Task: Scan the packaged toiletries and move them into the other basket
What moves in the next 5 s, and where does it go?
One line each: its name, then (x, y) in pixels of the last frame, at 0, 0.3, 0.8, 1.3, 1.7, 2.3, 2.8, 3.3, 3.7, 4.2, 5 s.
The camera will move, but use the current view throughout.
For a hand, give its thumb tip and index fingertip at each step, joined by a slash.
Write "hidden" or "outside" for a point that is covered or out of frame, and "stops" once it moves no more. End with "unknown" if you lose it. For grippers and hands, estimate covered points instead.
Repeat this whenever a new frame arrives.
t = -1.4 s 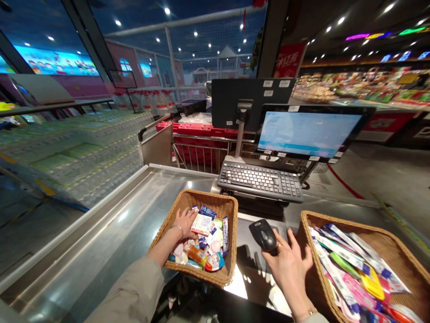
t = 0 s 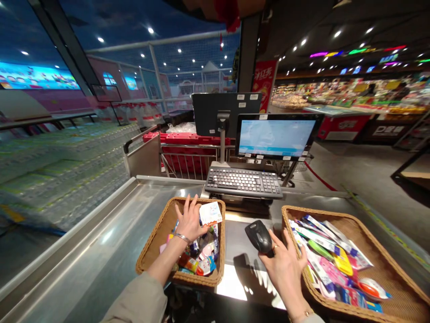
black handheld barcode scanner: (259, 237) (261, 238) (263, 240) (266, 241) (269, 243) (273, 243) (290, 246) (316, 254) (340, 261) (369, 268) (397, 287)
small white box with red edge: (210, 214) (219, 212) (234, 214) (239, 214) (242, 214) (246, 211) (258, 213) (276, 216) (289, 221) (306, 228) (344, 249)
left hand: (208, 226)/(201, 207) (218, 226)/(211, 205) (233, 226)/(227, 203) (238, 226)/(232, 203) (240, 226)/(234, 203) (245, 223)/(238, 201) (255, 222)/(251, 201) (274, 225)/(270, 203) unknown
right hand: (265, 249)/(263, 244) (269, 251)/(266, 246) (272, 254)/(268, 248) (277, 257)/(271, 249) (278, 259)/(273, 252) (282, 259)/(277, 249) (298, 261)/(294, 250) (320, 266)/(321, 255) (340, 272)/(344, 267) (366, 278)/(368, 276) (390, 293)/(392, 294)

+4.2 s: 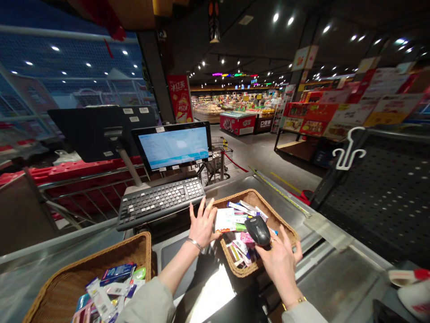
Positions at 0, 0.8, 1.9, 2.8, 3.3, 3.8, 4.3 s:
black handheld barcode scanner: (258, 231) (272, 234) (218, 233) (181, 252) (177, 256) stops
small white box with red edge: (225, 220) (250, 223) stops
left hand: (220, 229)/(218, 210) (236, 221)/(235, 202) (182, 240)/(173, 220) (109, 294)/(99, 276) (84, 321)/(89, 292) (91, 318)/(103, 301) (101, 299)/(106, 300)
right hand: (257, 240)/(260, 236) (269, 241)/(272, 240) (219, 243)/(222, 236) (183, 264)/(186, 258) (178, 268)/(182, 261) (179, 268)/(184, 261) (180, 269)/(185, 263)

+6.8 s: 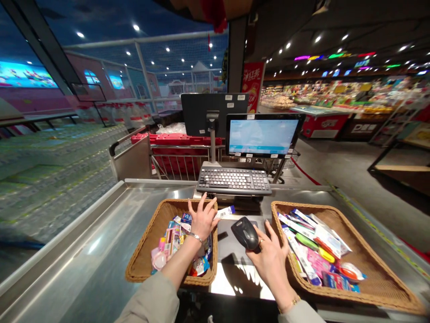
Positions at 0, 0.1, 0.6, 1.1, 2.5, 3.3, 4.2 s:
black handheld barcode scanner: (245, 233) (245, 234) (247, 234) (250, 236) (289, 241) (319, 252) (369, 281)
slim white packet with blue end: (225, 212) (226, 211) (230, 211) (232, 210) (260, 212) (285, 212) (316, 219)
left hand: (219, 216)/(216, 215) (220, 216)/(217, 215) (223, 215)/(221, 214) (226, 214)/(225, 213) (252, 214)/(250, 213) (278, 214)/(275, 211) (305, 225)/(315, 224)
right hand: (252, 247)/(248, 241) (252, 247)/(248, 240) (254, 248)/(251, 243) (257, 250)/(253, 241) (291, 251)/(292, 242) (320, 261)/(323, 255) (368, 291)/(368, 291)

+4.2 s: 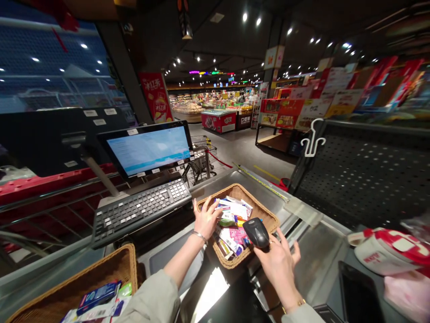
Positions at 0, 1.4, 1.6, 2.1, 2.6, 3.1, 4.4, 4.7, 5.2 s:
black handheld barcode scanner: (257, 233) (199, 239) (190, 245) (169, 260) (163, 267) (162, 268) (161, 270) (163, 271) (166, 270)
slim white packet with blue end: (224, 205) (216, 221) stops
blue and red toiletry packet: (99, 295) (99, 295) (99, 295) (99, 295) (99, 295) (99, 295) outside outside (94, 322)
left hand: (218, 216)/(223, 211) (152, 246)/(152, 233) (139, 259)/(140, 244) (99, 301)/(99, 282) outside/(78, 309) outside/(77, 308) outside outside outside/(92, 320)
right hand: (257, 242)/(259, 240) (202, 249)/(203, 244) (195, 256)/(195, 250) (174, 271)/(175, 264) (166, 279)/(169, 273) (164, 278)/(168, 274) (163, 281)/(168, 276) (164, 283)/(169, 277) (169, 283)/(173, 276)

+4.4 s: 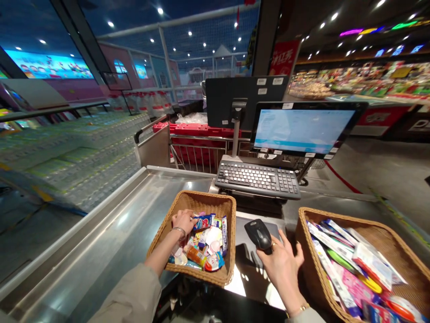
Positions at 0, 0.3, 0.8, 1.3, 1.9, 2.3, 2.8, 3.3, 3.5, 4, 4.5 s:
black handheld barcode scanner: (259, 235) (260, 237) (264, 239) (266, 239) (267, 237) (265, 237) (268, 238) (270, 239) (270, 239) (271, 240) (273, 242)
blue and red toiletry packet: (204, 222) (202, 224) (204, 222) (205, 216) (209, 214) (214, 213) (233, 211) (245, 211) (247, 211) (248, 211) (253, 211)
left hand: (196, 217)/(195, 219) (194, 219)/(191, 223) (202, 234)/(204, 220) (201, 227)/(205, 214) (198, 216)/(201, 214) (207, 218)/(210, 215) (226, 217)/(228, 211) (237, 217)/(241, 211) (239, 217)/(242, 211) (241, 217)/(243, 212) (246, 217)/(248, 212)
right hand: (260, 245)/(262, 244) (262, 248)/(263, 246) (266, 252)/(268, 248) (268, 251)/(269, 248) (269, 249)/(270, 246) (269, 250)/(268, 242) (276, 254)/(272, 244) (278, 256)/(273, 245) (278, 255)/(273, 245) (279, 257)/(274, 248) (282, 259)/(278, 248)

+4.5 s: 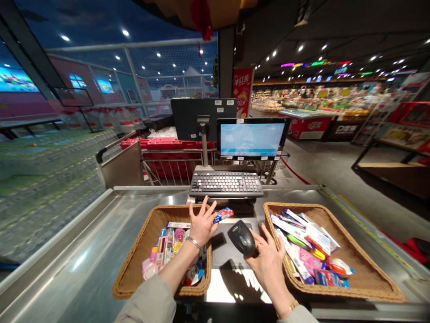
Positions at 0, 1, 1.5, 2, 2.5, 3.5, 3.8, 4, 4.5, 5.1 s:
black handheld barcode scanner: (242, 239) (280, 245) (299, 251) (317, 258) (337, 266) (331, 257) (320, 251) (309, 246) (277, 237) (244, 234)
blue and red toiletry packet: (224, 214) (252, 214) (266, 214) (278, 215) (291, 221) (283, 222) stops
left hand: (218, 221)/(219, 216) (246, 220)/(249, 214) (261, 219)/(264, 213) (274, 220)/(277, 214) (285, 223)/(288, 219) (275, 218)/(275, 202) (266, 216)/(267, 201) (260, 216)/(260, 201) (236, 220)/(234, 204) (195, 231)/(192, 216)
right hand: (250, 252)/(246, 243) (284, 257)/(283, 245) (300, 261)/(302, 252) (317, 268)/(321, 262) (337, 277)/(339, 273) (330, 267)/(333, 266) (318, 260)/(321, 259) (307, 254)/(310, 254) (278, 247)/(280, 245) (247, 247)/(248, 243)

